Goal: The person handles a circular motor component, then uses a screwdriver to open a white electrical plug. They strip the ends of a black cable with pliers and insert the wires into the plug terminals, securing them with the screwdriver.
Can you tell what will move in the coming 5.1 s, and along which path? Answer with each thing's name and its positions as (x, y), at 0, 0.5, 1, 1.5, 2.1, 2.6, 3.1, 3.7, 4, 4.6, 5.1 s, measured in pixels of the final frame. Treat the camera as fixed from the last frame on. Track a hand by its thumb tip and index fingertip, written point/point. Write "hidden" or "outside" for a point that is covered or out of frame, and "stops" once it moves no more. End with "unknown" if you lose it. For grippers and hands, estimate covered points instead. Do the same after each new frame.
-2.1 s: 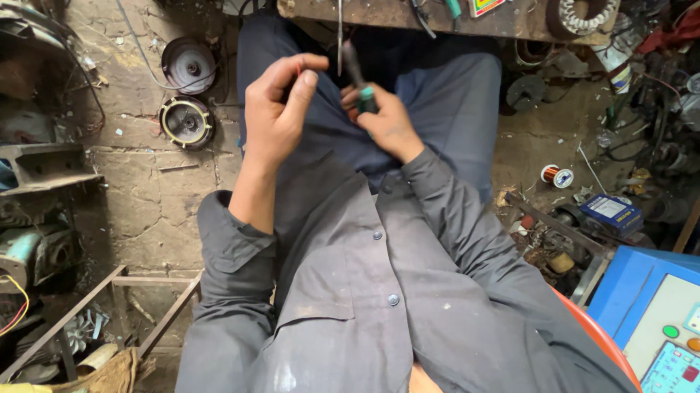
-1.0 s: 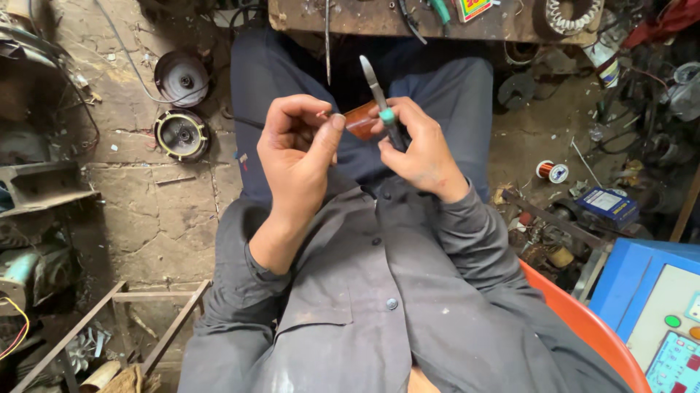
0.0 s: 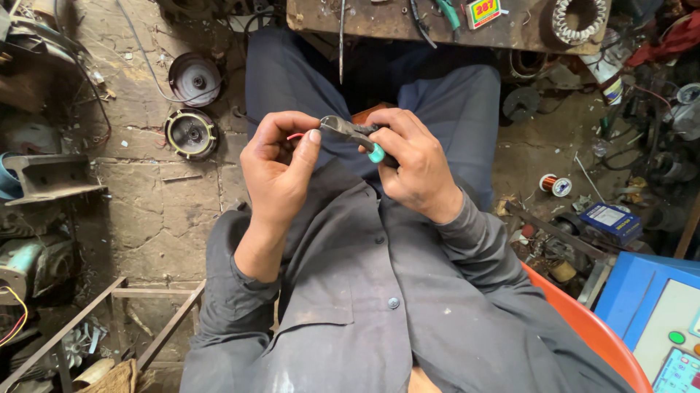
teal-handled cutting pliers: (361, 136) (363, 140) (360, 140) (359, 117) (317, 143) (316, 151) (342, 132) (340, 134) (343, 139) (346, 145) (360, 154)
black cable with red wire: (300, 134) (303, 136) (300, 163) (248, 134) (289, 132) (301, 132) (325, 103) (321, 109) (323, 112) (323, 132) (318, 118)
left hand: (316, 133)/(311, 124) (324, 136)/(317, 129) (330, 138)/(301, 147) (276, 123)/(241, 80) (307, 160)/(298, 68) (331, 160)/(313, 68) (325, 105)/(323, 92) (323, 112)/(316, 115) (328, 116)/(319, 115) (344, 129)/(317, 126) (344, 113)/(313, 94)
right hand: (379, 153)/(368, 143) (379, 157)/(370, 151) (388, 171)/(365, 161) (387, 141)/(366, 112) (371, 138)/(349, 116) (368, 146)/(360, 134) (383, 159)/(357, 140) (379, 159)/(352, 133) (380, 162)/(354, 143) (383, 173)/(361, 150) (372, 170)/(365, 153)

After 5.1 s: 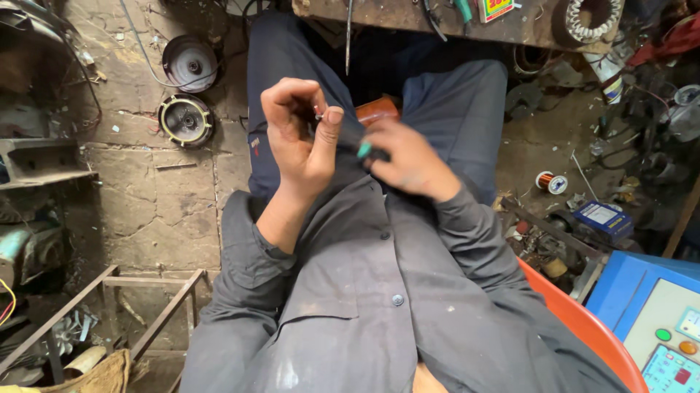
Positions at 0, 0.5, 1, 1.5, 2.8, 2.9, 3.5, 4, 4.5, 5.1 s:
teal-handled cutting pliers: (361, 150) (382, 184) stops
black cable with red wire: (316, 112) (323, 23) (351, 32) (330, 187) (326, 111) stops
long green-handled screwdriver: (349, 24) (349, 24) (360, 7) outside (596, 104) (587, 86) (562, 70) (541, 85) (533, 79) (576, 13)
white two-pin plug: hidden (386, 7) (386, 7) (386, 7) (385, 16) (388, 21) (401, 19) stops
left hand: (342, 107)/(311, 88) (338, 18)/(329, 13) (353, 45)/(341, 45) (376, 186)/(374, 179) (368, 28)/(369, 16) (372, 31)/(376, 20) (401, 40)/(398, 26) stops
right hand: (370, 165)/(363, 148) (362, 167)/(355, 152) (358, 98)/(343, 97) (363, 84)/(349, 82) (473, 83)/(489, 75) (469, 54)/(484, 46) (451, 40)/(466, 34) (443, 45)/(460, 41) (436, 40)/(447, 37) (456, 23)/(457, 14)

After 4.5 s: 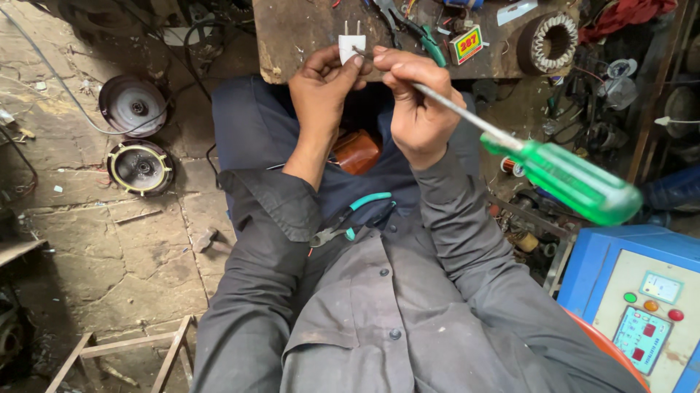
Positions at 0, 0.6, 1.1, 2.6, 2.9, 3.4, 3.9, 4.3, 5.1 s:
long green-handled screwdriver: (498, 135) (535, 58) (525, 51) (511, 122) (520, 110) (481, 123) (511, 109) (476, 137) (494, 95)
white two-pin plug: (351, 48) (348, 44) (346, 46) (346, 48) (350, 50) (311, 42) (313, 40) (313, 31) (312, 43)
left hand: (355, 61)/(350, 48) (353, 55)/(347, 44) (352, 58)/(345, 44) (353, 54)/(344, 45) (354, 58)/(347, 49) (323, 45)/(308, 37) (314, 38)/(310, 36) (330, 46)/(315, 27) (328, 53)/(316, 47)
right hand: (386, 73)/(397, 70) (405, 52)/(404, 42) (390, 43)/(404, 37) (440, 103)/(527, 29) (519, 136)/(574, 88) (518, 140)/(601, 110) (592, 145)/(630, 117) (526, 182)/(583, 154) (566, 107)/(614, 97)

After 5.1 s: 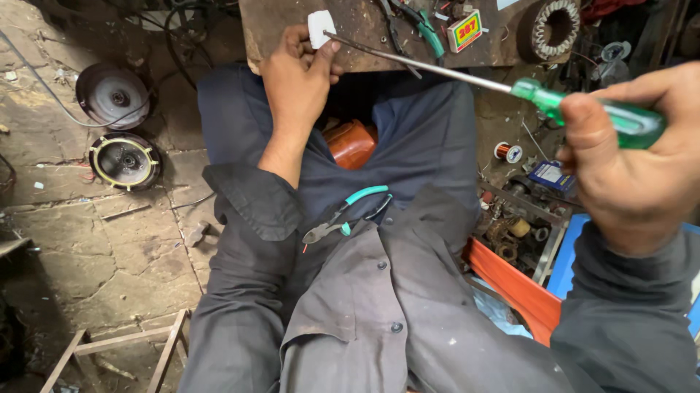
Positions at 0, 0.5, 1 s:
long green-handled screwdriver: (503, 88) (515, 55) (502, 16)
right hand: (567, 106)/(607, 102) (590, 62)/(587, 74) (566, 76)/(558, 54)

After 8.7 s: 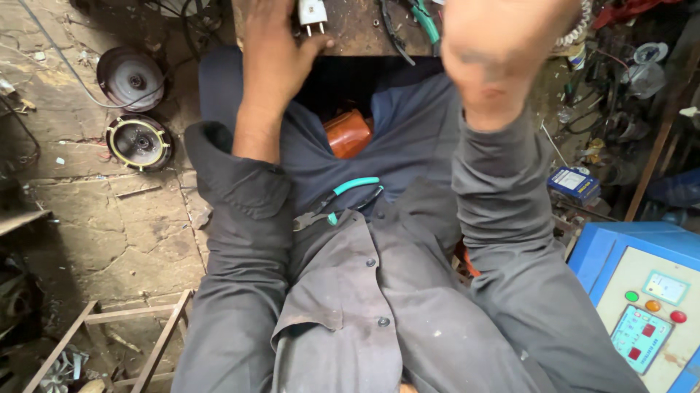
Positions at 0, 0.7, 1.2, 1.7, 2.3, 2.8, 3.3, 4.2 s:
white two-pin plug: (312, 11) hidden hidden (351, 18) (329, 11) (309, 5) (325, 7) outside
worn pliers with green and black handles: (406, 14) (406, 14) (406, 22) (407, 28) hidden hidden hidden (458, 31)
left hand: (326, 39)/outside (304, 11)/(296, 8) outside (367, 30)/(340, 8) unknown
right hand: outside (525, 25)/(554, 10) (395, 0)/(392, 24) (427, 18)/(430, 19) unknown

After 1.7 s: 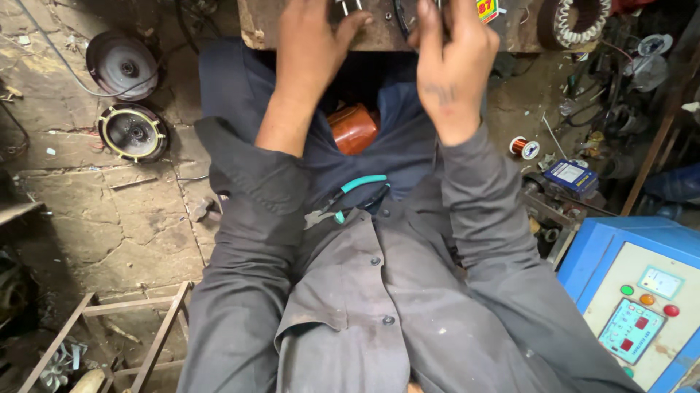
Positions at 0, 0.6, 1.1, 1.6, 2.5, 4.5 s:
white two-pin plug: (348, 3) outside outside outside outside outside
brass plug pin: hidden hidden hidden hidden outside (252, 12)
worn pliers with green and black handles: (407, 13) hidden hidden hidden (462, 15) hidden

